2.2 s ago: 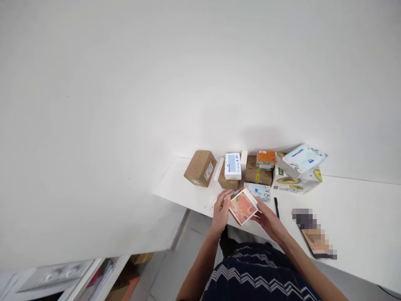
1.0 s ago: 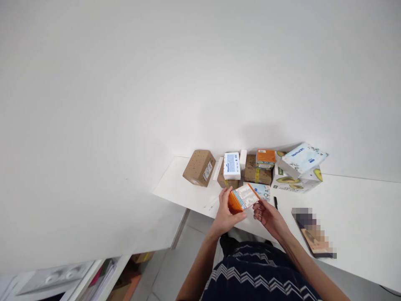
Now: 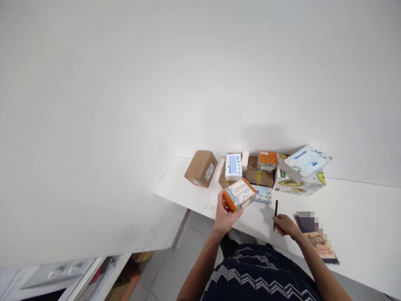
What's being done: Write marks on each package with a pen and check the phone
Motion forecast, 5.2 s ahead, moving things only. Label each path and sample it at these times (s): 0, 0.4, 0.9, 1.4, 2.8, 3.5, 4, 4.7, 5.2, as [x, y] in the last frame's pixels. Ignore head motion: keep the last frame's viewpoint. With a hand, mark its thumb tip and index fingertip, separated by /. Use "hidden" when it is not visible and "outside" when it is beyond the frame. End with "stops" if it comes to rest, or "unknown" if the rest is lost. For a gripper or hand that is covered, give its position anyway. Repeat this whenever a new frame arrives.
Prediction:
small orange and white carton: [240, 195] [247, 201] [252, 211] [252, 213] [246, 204] [241, 199] [239, 199] [238, 208] [238, 208]
black pen: [276, 215] [311, 203] [290, 208] [288, 209] [277, 209] stops
smartphone with picture case: [317, 238] [317, 238] [317, 238] [317, 238] [314, 235] [303, 229] [280, 225] [263, 228] [264, 227]
left hand: [243, 208]/[229, 191] [249, 217]/[235, 194] [255, 231]/[243, 201] [253, 232]/[242, 203] [247, 222]/[233, 197] [244, 216]/[229, 194] [244, 215]/[228, 194] [248, 225]/[237, 197] [250, 225]/[237, 198]
right hand: [272, 218]/[276, 221] [290, 195]/[287, 195] [268, 201]/[266, 205] [266, 202]/[265, 206] [294, 219]/[304, 217] [303, 219]/[302, 219] [284, 210]/[263, 210] [266, 209]/[242, 215] [268, 210]/[244, 216]

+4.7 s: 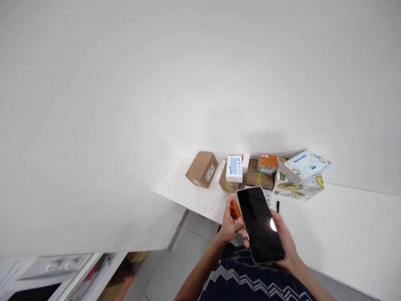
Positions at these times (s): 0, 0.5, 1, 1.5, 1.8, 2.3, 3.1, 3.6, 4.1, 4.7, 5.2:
small orange and white carton: [237, 207] [237, 208] [243, 207] [233, 211] [230, 209] [214, 189] [230, 162] [235, 162] stops
smartphone with picture case: [261, 225] [261, 225] [274, 223] [307, 231] [306, 230] [304, 230] [307, 237] stops
flat white power bank box: [221, 171] [221, 171] [221, 171] [221, 171] [221, 171] [221, 171] [221, 171] [221, 169] [211, 178] [216, 194] [227, 201]
left hand: [247, 224]/[237, 197] [248, 224]/[237, 197] [249, 222]/[237, 198] [232, 223]/[226, 202] [231, 221]/[224, 201] [216, 196]/[211, 181] [231, 174]/[221, 161] [219, 180]/[220, 175] [205, 177]/[203, 173] [194, 177]/[200, 180] [209, 183]/[214, 175]
right hand: [264, 208]/[241, 213] [266, 209]/[243, 214] [280, 210]/[261, 211] [299, 229]/[310, 226] [296, 229]/[306, 224] [298, 227]/[308, 226] [288, 229]/[295, 230] [283, 225]/[288, 225] [287, 225]/[291, 225] [234, 193]/[235, 189] [237, 204]/[233, 206]

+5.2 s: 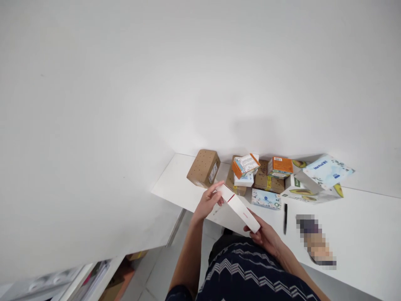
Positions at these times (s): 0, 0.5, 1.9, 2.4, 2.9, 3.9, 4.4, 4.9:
flat white power bank box: [238, 208] [233, 201] [230, 201] [233, 208] [242, 209] [263, 227] [263, 213] [259, 211]
left hand: [222, 193]/[224, 181] [210, 184]/[211, 180] unknown
right hand: [250, 212]/[245, 213] [255, 215]/[255, 225] [254, 215]/[251, 206] [265, 215]/[259, 196] [269, 221]/[263, 215] [303, 225]/[287, 213] [300, 223]/[290, 232] [290, 230]/[285, 238]

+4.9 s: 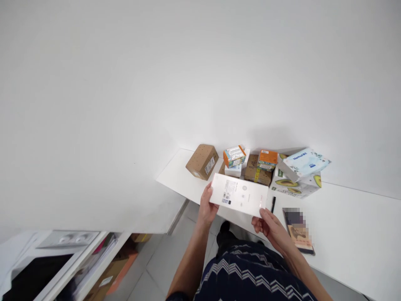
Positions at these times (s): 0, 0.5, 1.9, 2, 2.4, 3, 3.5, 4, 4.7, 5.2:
black pen: [273, 205] [273, 205] [294, 215] [300, 216] [296, 230] [274, 223] [282, 206] [273, 217] [269, 212] [269, 212]
flat white power bank box: [239, 195] [236, 193] [222, 188] [224, 190] [230, 194] [231, 196] [227, 194] [227, 193] [226, 193] [224, 191]
left hand: [211, 187]/[215, 182] [237, 201]/[233, 187] [220, 194]/[217, 185] [221, 194]/[218, 185] [226, 197]/[224, 190] [227, 200]/[224, 191] [222, 197]/[219, 190] [222, 197]/[218, 188] [221, 195]/[219, 189] [219, 194]/[216, 186]
right hand: [260, 209]/[256, 217] [248, 220]/[246, 223] [271, 207]/[275, 208] [275, 203]/[277, 205] [261, 209]/[259, 212] [250, 209]/[248, 212] [265, 202]/[265, 210] [271, 222]/[274, 228] [290, 222]/[298, 220] [303, 215]/[286, 211]

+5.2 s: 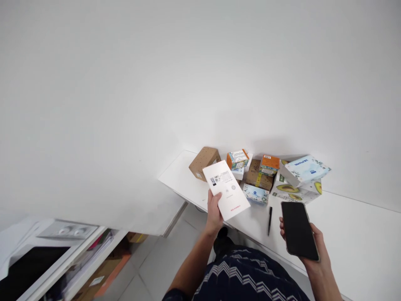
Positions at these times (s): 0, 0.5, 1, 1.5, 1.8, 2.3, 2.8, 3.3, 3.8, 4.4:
black pen: [269, 221] [269, 221] [269, 221] [269, 221] [269, 221] [269, 221] [269, 221] [257, 215] [238, 203] [206, 183]
smartphone with picture case: [300, 231] [262, 243] [255, 250] [256, 234] [272, 225] [293, 233] [279, 226] [275, 229] stops
flat white power bank box: [226, 190] [225, 190] [227, 188] [227, 188] [218, 190] [208, 193] [217, 169] [213, 171] stops
brown dotted cardboard box with shipping label: [204, 161] [204, 161] [204, 161] [204, 161] [204, 161] [204, 161] [204, 161] [202, 161] [202, 162] [191, 159]
left hand: [222, 193]/[218, 186] [223, 194]/[221, 186] [226, 196]/[223, 187] [225, 195]/[223, 186] [215, 193]/[211, 188] [207, 195]/[205, 191] [217, 178]/[214, 171] [208, 169]/[204, 160] [204, 171]/[202, 160] [167, 163]/[180, 162]
right hand: [303, 220]/[286, 215] [262, 216]/[242, 222] [257, 217]/[237, 225] [258, 212]/[240, 219] [276, 213]/[259, 210] [289, 233]/[300, 229] [282, 230]/[291, 233] [264, 229]/[269, 231] unknown

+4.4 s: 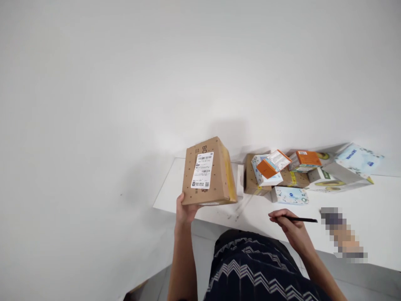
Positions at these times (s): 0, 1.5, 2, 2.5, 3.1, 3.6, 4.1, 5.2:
black pen: [294, 219] [294, 216] [299, 204] [297, 200] [304, 194] [308, 194] [291, 204] [296, 179]
brown dotted cardboard box with shipping label: [209, 173] [231, 172] [244, 187] [237, 188] [240, 188] [246, 198] [230, 193] [235, 186]
left hand: [182, 190]/[196, 182] [209, 197]/[219, 185] [209, 198]/[218, 185] [222, 202]/[223, 197] [207, 188]/[204, 177] unknown
right hand: [276, 214]/[276, 216] [275, 200]/[266, 191] [274, 197]/[265, 187] [271, 195]/[261, 185] [282, 200]/[259, 202] [280, 206]/[260, 192] [267, 212]/[257, 191] [288, 186]/[283, 185]

